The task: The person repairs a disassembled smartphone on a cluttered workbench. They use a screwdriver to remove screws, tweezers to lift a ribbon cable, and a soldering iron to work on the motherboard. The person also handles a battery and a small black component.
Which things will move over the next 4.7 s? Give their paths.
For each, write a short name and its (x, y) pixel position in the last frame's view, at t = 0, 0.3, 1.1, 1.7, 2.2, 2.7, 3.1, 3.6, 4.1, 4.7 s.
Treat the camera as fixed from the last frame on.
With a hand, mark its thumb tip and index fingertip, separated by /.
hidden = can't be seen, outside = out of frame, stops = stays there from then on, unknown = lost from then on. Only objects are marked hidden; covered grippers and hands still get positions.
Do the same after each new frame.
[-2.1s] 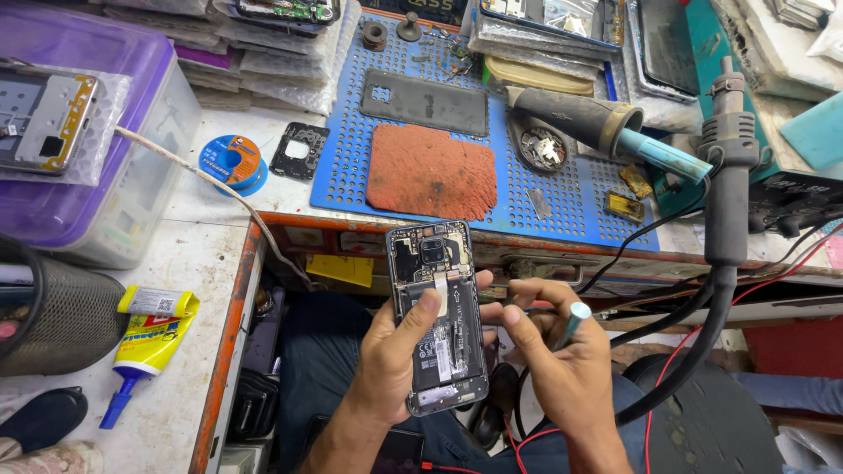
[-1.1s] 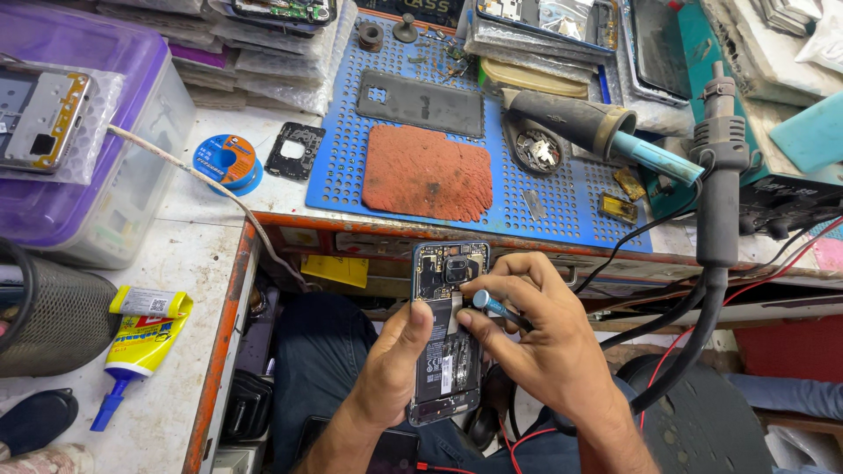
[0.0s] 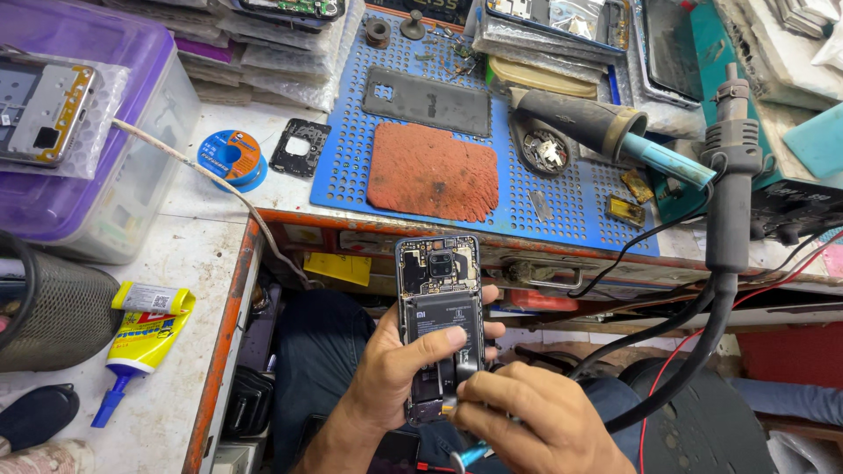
opened smartphone with battery and ribbon cables: (440, 324) (442, 327) (440, 326) (442, 328) (461, 336) (422, 290) (430, 182) (429, 167) (404, 164) (397, 167)
blue metal screwdriver: (477, 453) (524, 466) (527, 398) (524, 456) (552, 349) (574, 267) (540, 287) (521, 317) (496, 305) outside
left hand: (460, 337)/(473, 285) (472, 354)/(479, 293) (472, 373)/(474, 287) (457, 350)/(467, 287) (497, 364)/(428, 256) (460, 313)/(389, 194) (429, 203)/(464, 115) (431, 154)/(432, 110) (404, 171)/(392, 130) (390, 155)/(375, 120)
right hand: (475, 424)/(467, 405) (494, 443)/(489, 413) (505, 406)/(483, 374) (456, 471)/(450, 462) (481, 454)/(471, 417) (579, 268)/(565, 236) (545, 289)/(536, 260) (525, 320)/(518, 295) (506, 306)/(511, 281) outside

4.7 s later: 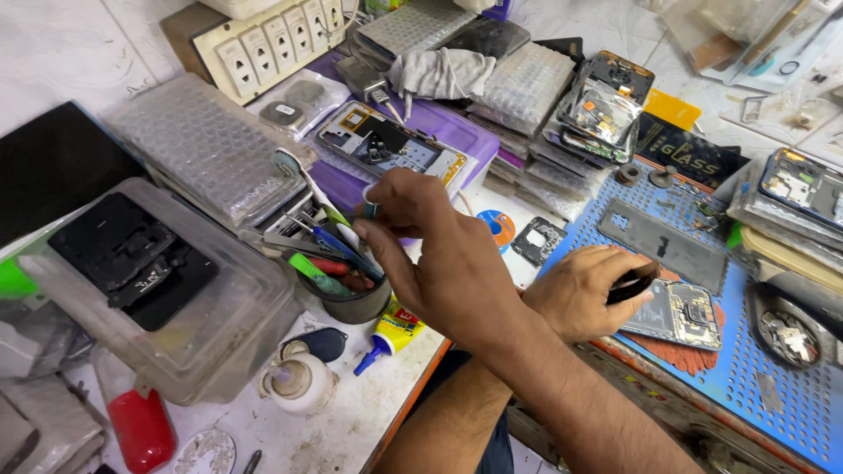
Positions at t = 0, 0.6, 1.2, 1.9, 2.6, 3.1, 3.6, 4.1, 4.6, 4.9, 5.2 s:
opened smartphone with battery and ribbon cables: (653, 309) (646, 302) (636, 296) (647, 302) (645, 302) (643, 302) (692, 314) (681, 306) stops
blue metal screwdriver: (365, 212) (369, 229) (373, 246) (373, 246) (373, 246) (373, 246) hidden hidden hidden hidden hidden
metal tweezers: hidden hidden (719, 282) (701, 253) (664, 194) (499, 266) (655, 407) outside (733, 423) (738, 413) (735, 410)
white and green toothbrush: (320, 198) (320, 198) (320, 198) (532, 249) (528, 168) (387, 227) hidden hidden hidden hidden hidden
left hand: (651, 298)/(649, 266) (652, 283)/(650, 269) (638, 270)/(640, 247) (645, 280)/(653, 264) (646, 287)/(647, 271) (644, 283)/(652, 261) (673, 298)/(683, 258) (666, 296)/(667, 278) stops
right hand: (370, 238)/(391, 194) (304, 206)/(309, 194) (835, 256)/(803, 249) (515, 328)/(495, 282) (487, 193)/(539, 144) (473, 285)/(495, 232) outside outside (701, 376)/(734, 378) (701, 368)/(730, 367) (697, 367)/(725, 365)

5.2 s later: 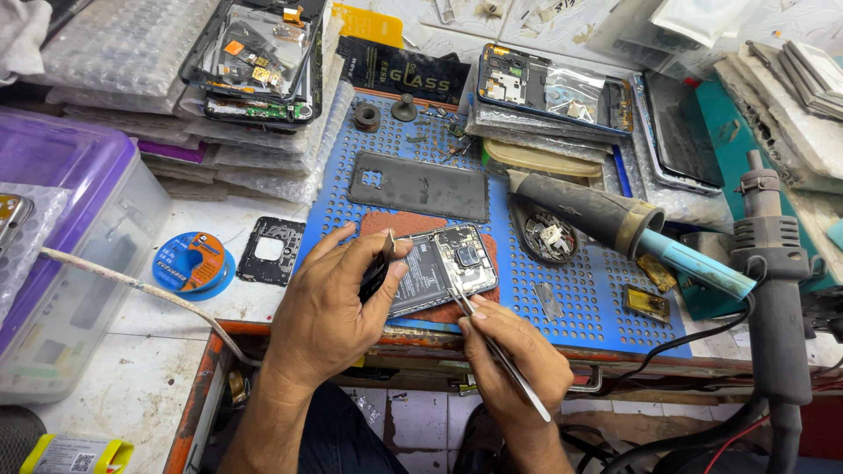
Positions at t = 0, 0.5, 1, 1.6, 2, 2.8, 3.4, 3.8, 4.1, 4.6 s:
opened smartphone with battery and ribbon cables: (419, 274) (420, 274) (422, 280) (422, 283) (422, 283) (415, 285) (409, 288) stops
metal tweezers: (501, 353) (499, 354) (486, 364) (494, 354) (495, 350) (466, 281) (461, 270) (467, 276) (454, 273) (461, 262)
left hand: (402, 268)/(397, 249) (403, 269)/(398, 247) (407, 281)/(397, 244) (407, 283)/(393, 250) (405, 283)/(395, 243) (403, 285)/(386, 258) (396, 286)/(385, 261) (396, 289)/(383, 261) (395, 287)/(380, 261) (394, 286)/(376, 262)
right hand: (462, 321)/(480, 311) (460, 322)/(477, 312) (453, 322)/(465, 315) (460, 318)/(473, 307) (465, 316)/(478, 305) (444, 287)/(455, 273) (453, 273)/(466, 271) (453, 274)/(465, 264) (437, 275)/(450, 265) (452, 265)/(467, 261)

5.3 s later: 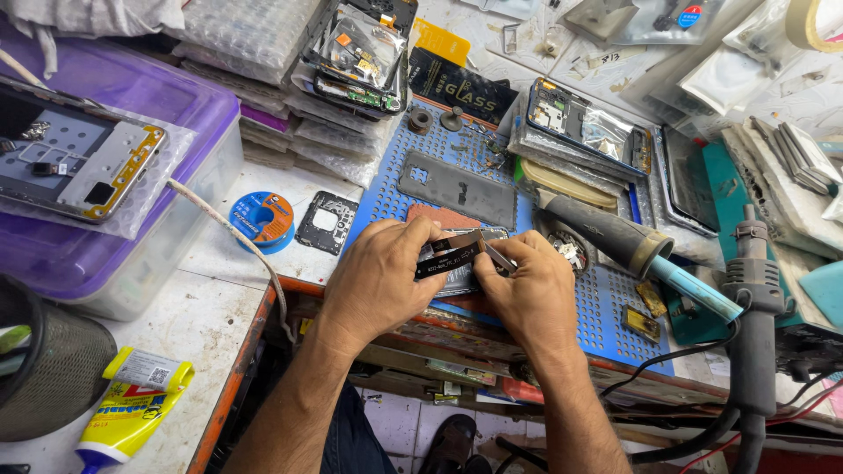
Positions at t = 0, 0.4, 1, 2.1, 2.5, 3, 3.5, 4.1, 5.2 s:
metal tweezers: (498, 257) (488, 259) (496, 260) (488, 251) (513, 247) (487, 250) (490, 243) (505, 262) (508, 240)

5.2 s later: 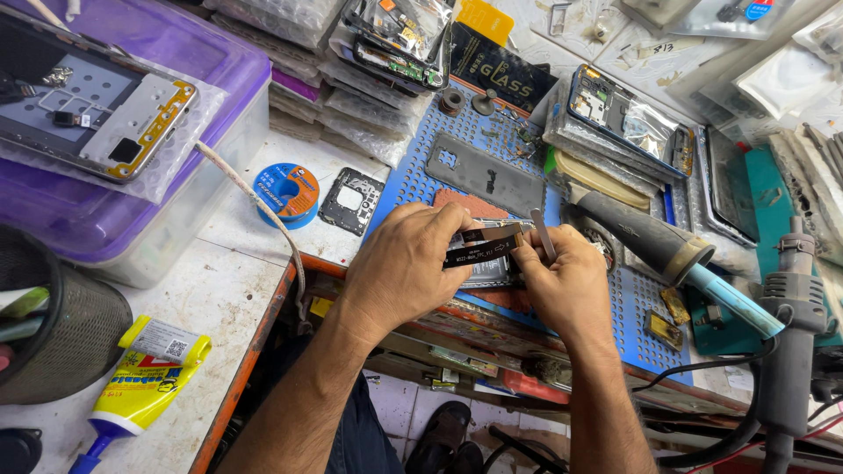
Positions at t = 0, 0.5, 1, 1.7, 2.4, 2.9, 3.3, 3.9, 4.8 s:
metal tweezers: (543, 237) (552, 248) (570, 229) (576, 225) (568, 234) (565, 233) (564, 233) (563, 231) (522, 226)
left hand: (468, 259)/(462, 233) (468, 259)/(461, 234) (466, 255)/(462, 232) (463, 258)/(460, 230) (464, 255)/(461, 230) (461, 261)/(455, 227) (466, 281)/(457, 225) stops
right hand: (518, 243)/(527, 248) (520, 246)/(525, 247) (512, 260)/(524, 236) (516, 259)/(525, 230) (515, 270)/(526, 233) (515, 269)/(526, 229) (516, 267)/(528, 225) (515, 265)/(526, 224) (518, 252)/(525, 246)

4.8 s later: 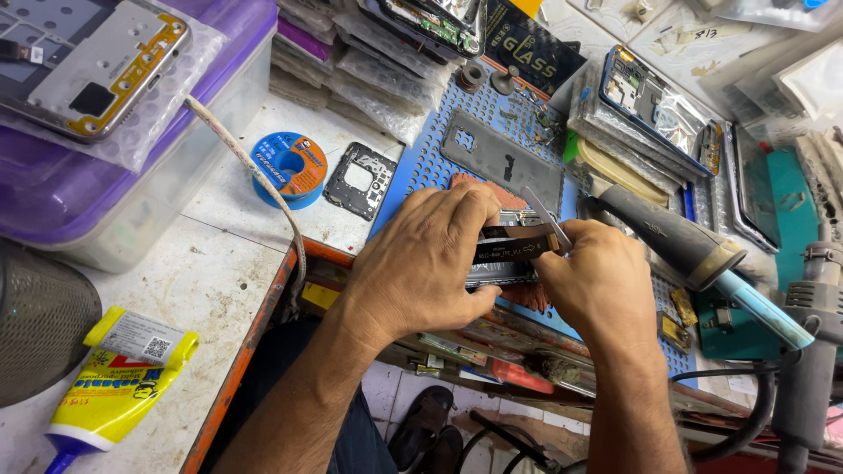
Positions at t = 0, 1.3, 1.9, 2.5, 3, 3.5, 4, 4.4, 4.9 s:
metal tweezers: (549, 221) (518, 210) (549, 216) (582, 222) (575, 219) (584, 210) (583, 213) (655, 272) (638, 277)
left hand: (491, 282)/(486, 222) (492, 284)/(489, 220) (489, 277)/(491, 204) (496, 284)/(493, 207) (496, 284)/(492, 211) (498, 285)/(494, 212) (497, 286)/(494, 211) (502, 295)/(506, 204) (503, 293)/(524, 225)
right hand: (544, 250)/(550, 243) (526, 236)/(545, 244) (509, 224)/(534, 245) (549, 235)/(555, 238) (538, 245)/(567, 215) (542, 251)/(566, 207) (538, 244)/(567, 209) (641, 270)/(624, 238) (632, 295)/(621, 254)

